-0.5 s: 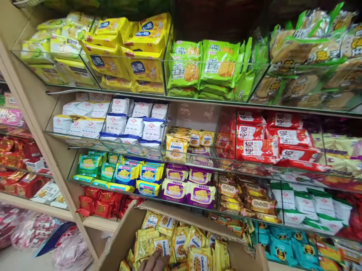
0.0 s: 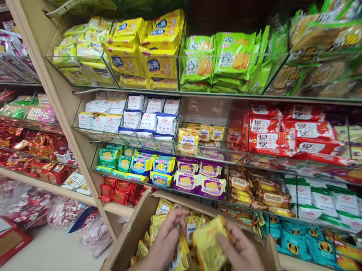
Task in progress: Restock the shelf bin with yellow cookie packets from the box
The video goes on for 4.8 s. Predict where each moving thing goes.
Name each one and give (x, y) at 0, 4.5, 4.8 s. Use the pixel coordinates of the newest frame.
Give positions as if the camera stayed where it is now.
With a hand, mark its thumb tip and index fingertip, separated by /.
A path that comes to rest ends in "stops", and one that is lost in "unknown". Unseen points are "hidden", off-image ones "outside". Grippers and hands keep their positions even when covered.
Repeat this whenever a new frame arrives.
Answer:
yellow cookie packet: (210, 242) hidden (215, 129)
left hand: (181, 224)/(188, 214) (152, 208)/(155, 201) (149, 210)/(153, 206)

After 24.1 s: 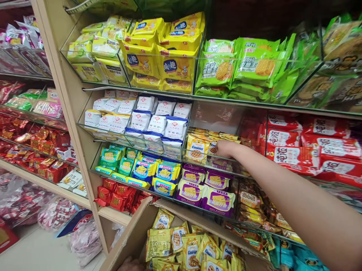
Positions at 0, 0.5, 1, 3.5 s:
yellow cookie packet: hidden (184, 256) (234, 240) (229, 148)
yellow cookie packet: hidden hidden (192, 243) (187, 265)
right hand: (214, 157)/(216, 156) (212, 193)/(216, 199) (236, 245)/(243, 238) (228, 139)/(229, 138)

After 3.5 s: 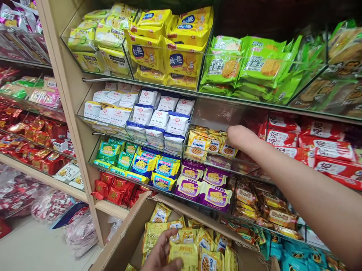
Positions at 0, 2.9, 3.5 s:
yellow cookie packet: (184, 257) (230, 145) (233, 152)
left hand: (181, 261)/(179, 234) outside (201, 244)/(196, 236)
right hand: (228, 138)/(228, 137) (227, 142)/(227, 133) (215, 248)/(208, 234)

